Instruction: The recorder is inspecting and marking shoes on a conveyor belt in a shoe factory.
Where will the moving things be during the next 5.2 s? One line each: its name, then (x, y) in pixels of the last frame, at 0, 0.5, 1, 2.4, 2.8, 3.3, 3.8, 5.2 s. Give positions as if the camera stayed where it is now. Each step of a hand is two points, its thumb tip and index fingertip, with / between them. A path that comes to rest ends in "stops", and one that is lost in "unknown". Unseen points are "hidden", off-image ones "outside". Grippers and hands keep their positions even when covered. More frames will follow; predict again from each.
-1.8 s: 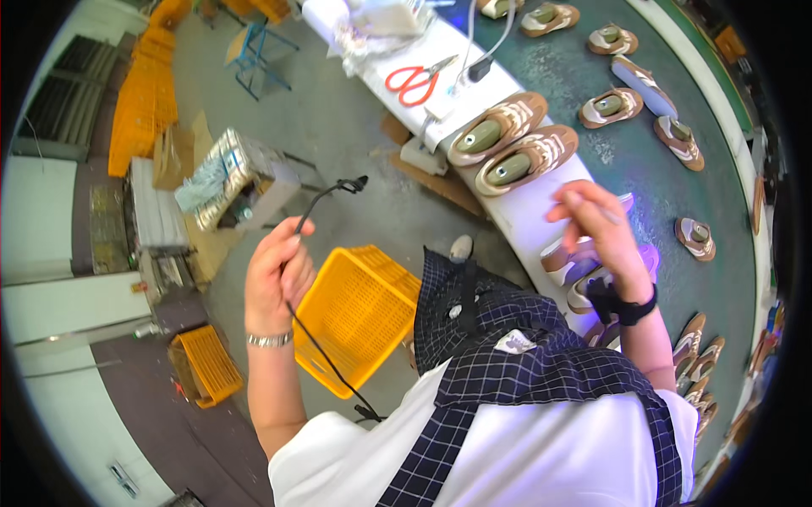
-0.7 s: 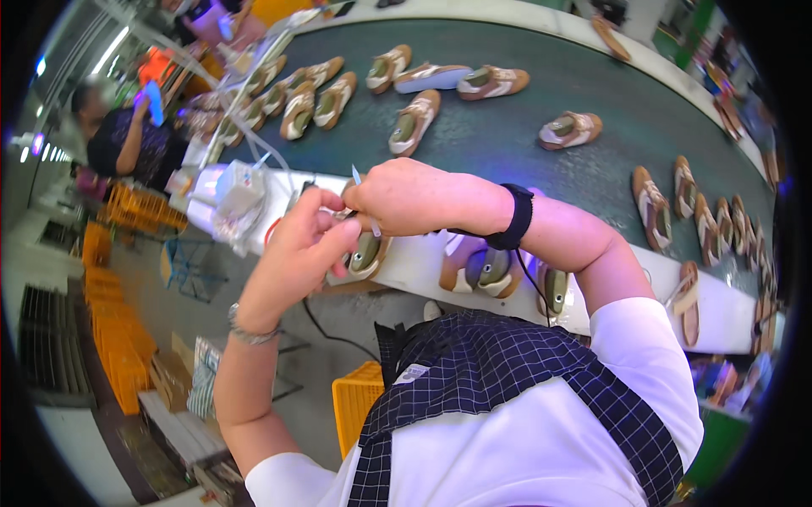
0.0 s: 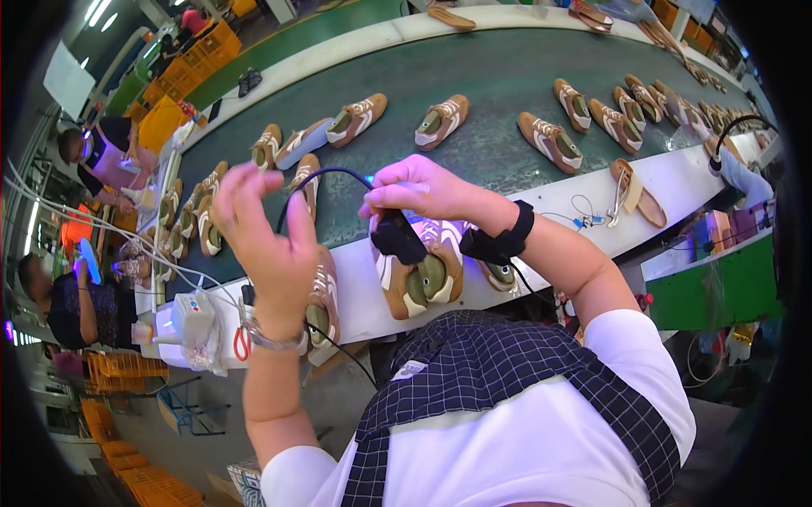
light blue marking pen: (376, 185) (367, 187) (371, 178) (427, 200) (439, 150) (437, 139) (457, 132) (434, 219)
black strap-on camera with cable: (398, 236) (410, 217) (393, 211) (381, 201) (401, 155) (404, 150) (421, 147) (401, 233)
left hand: (293, 196)/(284, 184) (393, 243)/(387, 224) (415, 259)/(445, 232) (354, 184)/(289, 151) (358, 234)/(345, 208) (367, 233)/(376, 212) (367, 204)/(375, 188) (346, 118)/(349, 114)
right hand: (372, 197)/(373, 212) (372, 173)/(374, 186) (356, 202)/(352, 219) (388, 213)/(378, 191) (406, 157)/(400, 143) (404, 150)/(397, 139) (423, 145)/(413, 140) (403, 250)/(397, 224)

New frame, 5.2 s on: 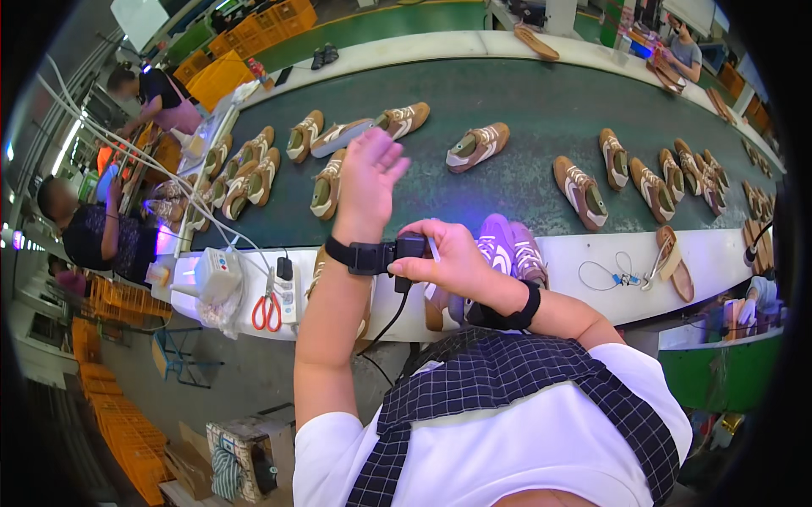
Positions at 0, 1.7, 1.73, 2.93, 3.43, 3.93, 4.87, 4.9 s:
light blue marking pen: (433, 248) (525, 333) (526, 332) (486, 326) (506, 244) (478, 275) hidden hidden
black strap-on camera with cable: (400, 253) (478, 356) (479, 354) (473, 356) (482, 301) (486, 318) hidden hidden
left hand: (377, 137)/(383, 132) (599, 371)/(608, 348) (599, 374)/(608, 351) (596, 396)/(613, 372) (587, 360)/(589, 353) (581, 351)/(585, 343) (585, 297)/(590, 312) (579, 285)/(586, 303)
right hand: (395, 269)/(400, 244) (512, 366)/(503, 373) (513, 366)/(504, 373) (492, 341)/(484, 332) (499, 274)/(489, 269) (488, 290)/(479, 278) (474, 269)/(456, 263) (472, 251)/(454, 246)

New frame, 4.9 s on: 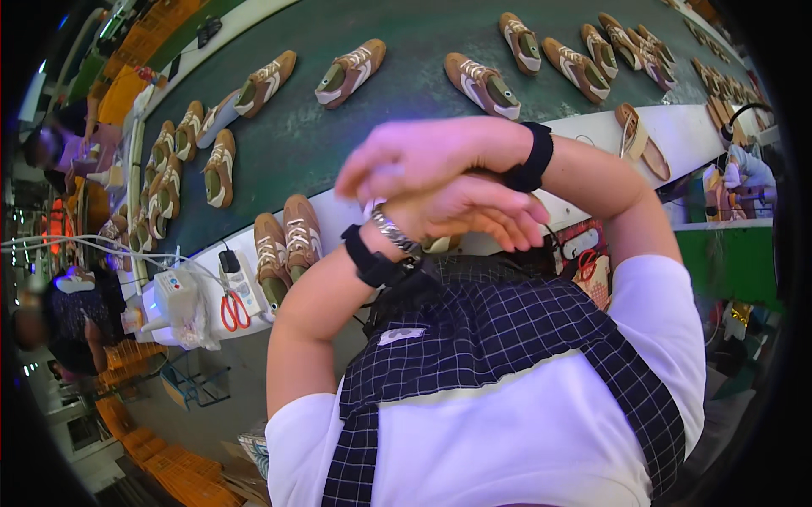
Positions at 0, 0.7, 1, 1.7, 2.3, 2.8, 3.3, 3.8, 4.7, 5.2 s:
brown sneaker with white stripes: (438, 181) (438, 181) (438, 181) (438, 181) (438, 181) (444, 187) (488, 144) (502, 138) (541, 94) (528, 117)
brown sneaker with white stripes: (389, 200) (389, 200) (389, 200) (389, 200) (389, 200) (389, 200) (389, 200) (388, 189) (413, 130) (397, 146)
left hand: (524, 198)/(541, 213) (277, 69)/(288, 67) (336, 80)/(335, 85) (362, 151)/(369, 146) (456, 211)/(414, 180) (451, 192)/(420, 185) (392, 179)/(351, 162) (366, 197)/(385, 187) (387, 126)/(395, 107) (374, 144)/(385, 131)
right hand: (367, 195)/(348, 194) (320, 212)/(320, 231) (323, 215)/(323, 244) (427, 221)/(429, 215) (491, 214)/(496, 181) (496, 193)/(506, 157) (531, 137)/(483, 132) (541, 134)/(485, 144) (567, 86)/(535, 78) (546, 108)/(521, 103)

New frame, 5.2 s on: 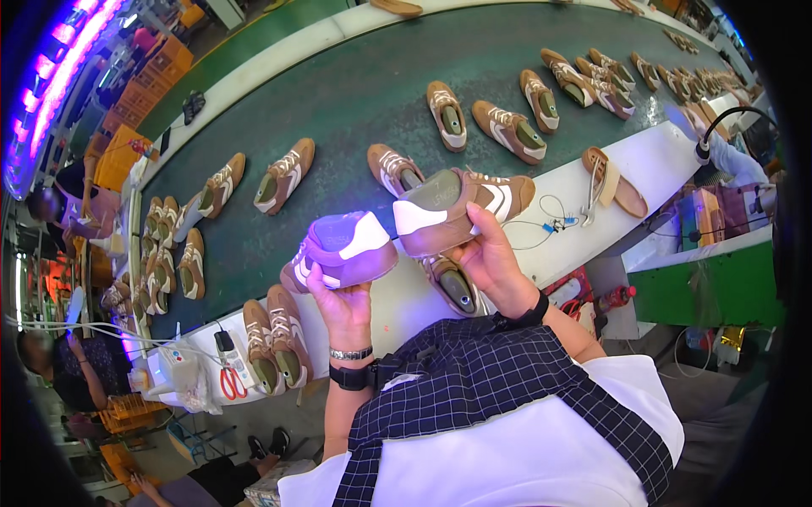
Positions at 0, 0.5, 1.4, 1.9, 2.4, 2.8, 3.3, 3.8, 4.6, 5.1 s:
brown sneaker with white stripes: (462, 210) (458, 208) (437, 230) (426, 254) (407, 263) (408, 249) (439, 237) (436, 212) (421, 218) (431, 213)
brown sneaker with white stripes: (340, 252) (343, 249) (338, 279) (355, 300) stops
brown sneaker with white stripes: (288, 335) (288, 335) (288, 335) (285, 327) (313, 330) (302, 304) (343, 278) (339, 263) (314, 270) (320, 264)
left hand: (311, 262)/(327, 241) (316, 257)/(331, 239) (309, 280)/(327, 259) (289, 347)/(272, 347) (320, 337)/(318, 326) (288, 326)/(313, 304) (346, 300)/(385, 290) (313, 274)/(331, 250) (293, 286)/(302, 262) (301, 279)/(309, 257)
right hand: (474, 205)/(453, 196) (470, 204)/(449, 198) (459, 221)/(436, 216) (445, 233)/(419, 237) (431, 253)/(407, 251) (452, 244)/(408, 254) (479, 239)/(414, 250) (488, 199)/(426, 205) (432, 214)/(412, 204) (438, 211)/(420, 200)

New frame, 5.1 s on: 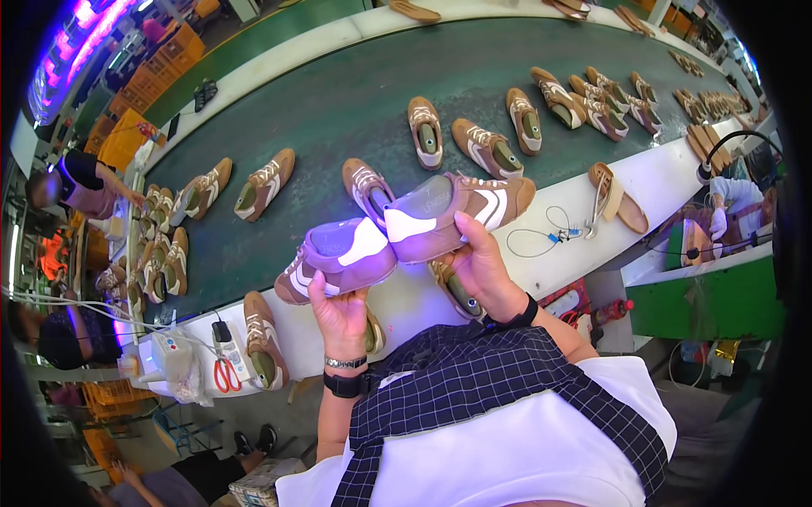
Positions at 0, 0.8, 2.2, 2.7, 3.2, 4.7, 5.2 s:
brown sneaker with white stripes: (457, 215) (467, 210) (453, 263) (440, 273) (400, 257) (380, 259) (355, 255)
brown sneaker with white stripes: (337, 260) (336, 263) (354, 298) (350, 297) (340, 278) (442, 234) (474, 203)
left hand: (317, 272)/(325, 253) (326, 275)/(330, 255) (368, 323)/(335, 302) (367, 308)/(334, 289) (365, 230)/(395, 220) (348, 264)/(380, 245) (335, 273)/(341, 240)
right hand: (463, 215)/(444, 204) (467, 223)/(456, 205) (480, 276)/(488, 240) (464, 287)/(457, 268) (454, 247)/(415, 261) (482, 235)/(439, 233) (488, 214)/(467, 186)

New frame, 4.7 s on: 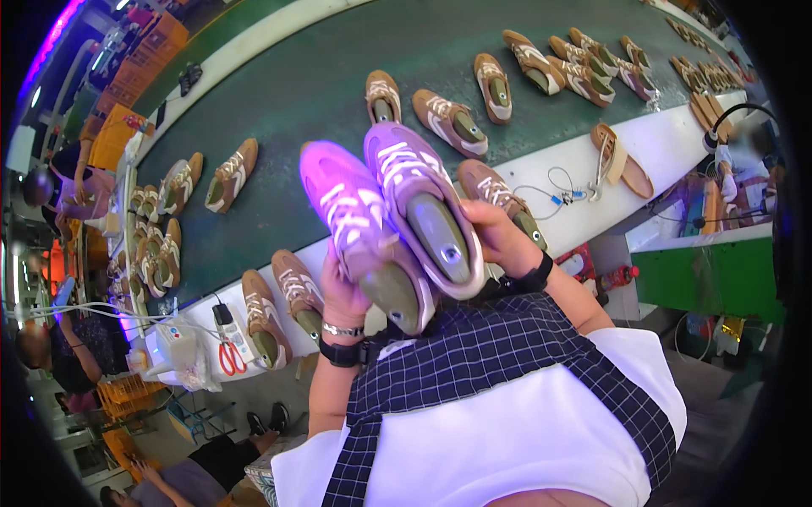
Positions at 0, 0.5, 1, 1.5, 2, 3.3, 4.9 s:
brown sneaker with white stripes: (363, 234) (337, 232) (336, 231) (335, 231) (323, 242) (207, 190) (207, 190)
brown sneaker with white stripes: (424, 207) (456, 173) (451, 184) (447, 187) (454, 180) (230, 187) (230, 187)
brown sneaker with white stripes: (321, 176) (321, 176) (321, 176) (321, 176) (321, 176) (304, 187) (370, 232)
brown sneaker with white stripes: (383, 99) (383, 99) (383, 99) (383, 99) (383, 99) (363, 110) (443, 197)
left hand: (328, 244)/(361, 221) (316, 253)/(322, 218) (319, 250)/(320, 224) (321, 251)/(323, 225) (322, 259)/(317, 231) (333, 203)/(305, 201) (356, 300)/(362, 239)
right hand: (464, 207)/(420, 206) (469, 185)/(448, 155) (451, 187)/(438, 167) (448, 187)/(433, 173) (448, 195)/(442, 168) (350, 135)/(372, 115) (516, 211)/(461, 189)

